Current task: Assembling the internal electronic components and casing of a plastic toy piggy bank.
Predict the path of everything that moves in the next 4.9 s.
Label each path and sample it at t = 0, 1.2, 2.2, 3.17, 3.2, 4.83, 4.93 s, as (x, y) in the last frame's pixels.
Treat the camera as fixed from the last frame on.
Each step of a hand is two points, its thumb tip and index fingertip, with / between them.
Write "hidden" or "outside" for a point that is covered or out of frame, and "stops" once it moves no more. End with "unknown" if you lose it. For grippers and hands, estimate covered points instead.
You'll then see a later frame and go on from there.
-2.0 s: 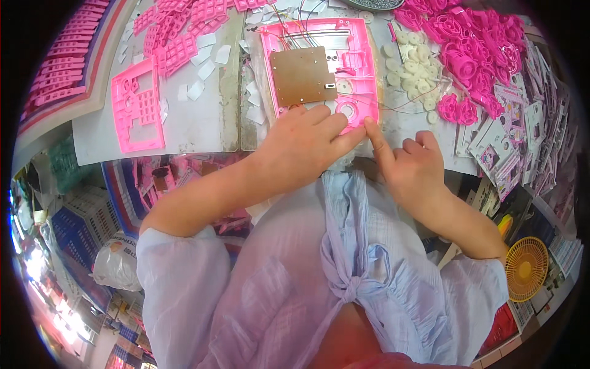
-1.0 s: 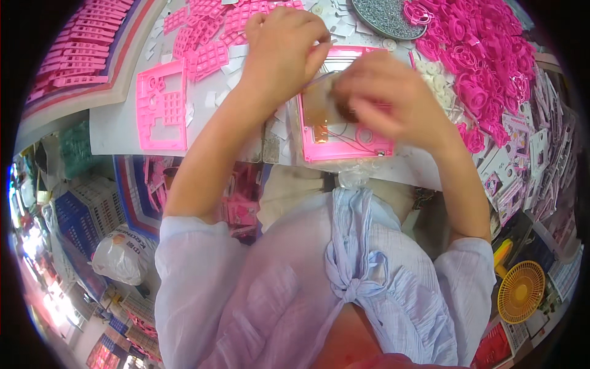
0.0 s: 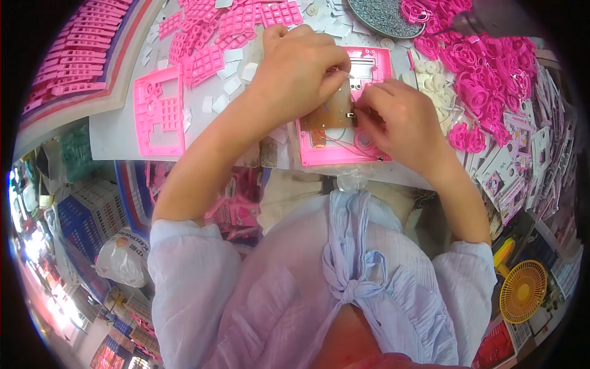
left hand: (342, 69)/(339, 66) (342, 70)/(338, 62) (309, 33)/(306, 30) (301, 115)/(307, 93) (301, 116)/(307, 93) (329, 75)/(328, 67) (323, 73)/(322, 65)
right hand: (363, 112)/(368, 108) (364, 87)/(363, 81) (364, 101)/(355, 81) (313, 33)/(303, 27) (309, 34)/(299, 29) (337, 45)/(329, 42) (338, 51)/(332, 51)

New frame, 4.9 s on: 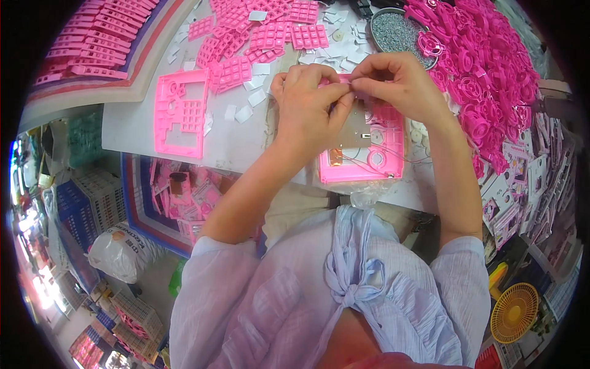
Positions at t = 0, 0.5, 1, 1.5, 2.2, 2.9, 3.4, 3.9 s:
black plastic mechanism: hidden hidden hidden hidden (381, 151) (372, 135) (360, 123) (356, 126)
left hand: (344, 97)/(343, 90) (353, 96)/(355, 84) (352, 99)/(349, 95) (336, 109)/(335, 103) (328, 99)/(325, 89) (330, 103)/(330, 95) (336, 106)/(339, 99) (338, 118)/(347, 109)
right hand: (360, 78)/(354, 78) (370, 93)/(363, 84) (371, 112)/(359, 88) outside (382, 133)/(371, 122) (386, 144)/(370, 105) (373, 143)/(371, 100) (368, 145)/(363, 110)

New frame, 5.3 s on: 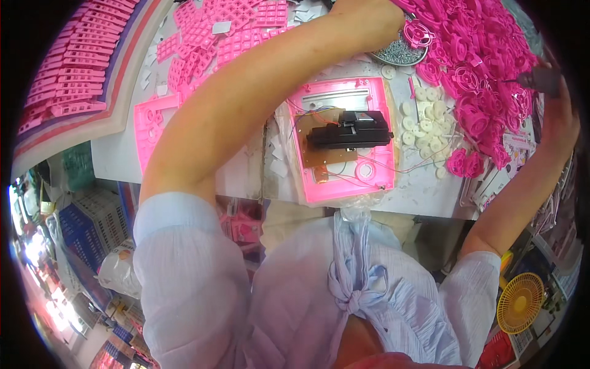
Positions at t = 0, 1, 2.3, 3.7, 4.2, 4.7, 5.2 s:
black plastic mechanism: (350, 132) (350, 132) (332, 143) (339, 93) (339, 93) (339, 93) (351, 90)
gray electric screwdriver: (544, 81) (495, 253) (442, 194) hidden hidden (569, 189) (532, 73)
left hand: (387, 29)/(379, 30) (350, 159)/(355, 157) (334, 157)/(327, 139) (345, 47)/(340, 37) (381, 29)/(373, 25) (367, 124)/(364, 123) (346, 106)/(341, 94)

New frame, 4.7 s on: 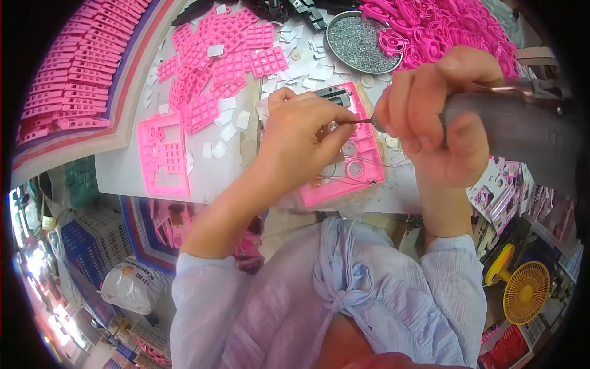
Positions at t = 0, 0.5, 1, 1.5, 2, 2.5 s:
pink toy casing with circuit board: (336, 146) (339, 148) (337, 146) (195, 254) hidden hidden
gray electric screwdriver: (507, 129) (477, 53) (415, 20) (484, 13) (536, 53) hidden
pile of pink keypad grids: (216, 63) (216, 63) (216, 63) (216, 63) (211, 59) (240, 70)
left hand: (348, 130)/(347, 129) (331, 115)/(325, 105) (336, 113)/(334, 92) (175, 246)/(165, 234) (209, 106)/(182, 72) (202, 38)/(188, 29)
right hand: (465, 137)/(425, 47) (394, 45)/(384, 26) (331, 52)/(333, 47) (457, 20)/(472, 6) (266, 54)/(246, 27) (230, 30)/(217, 24)

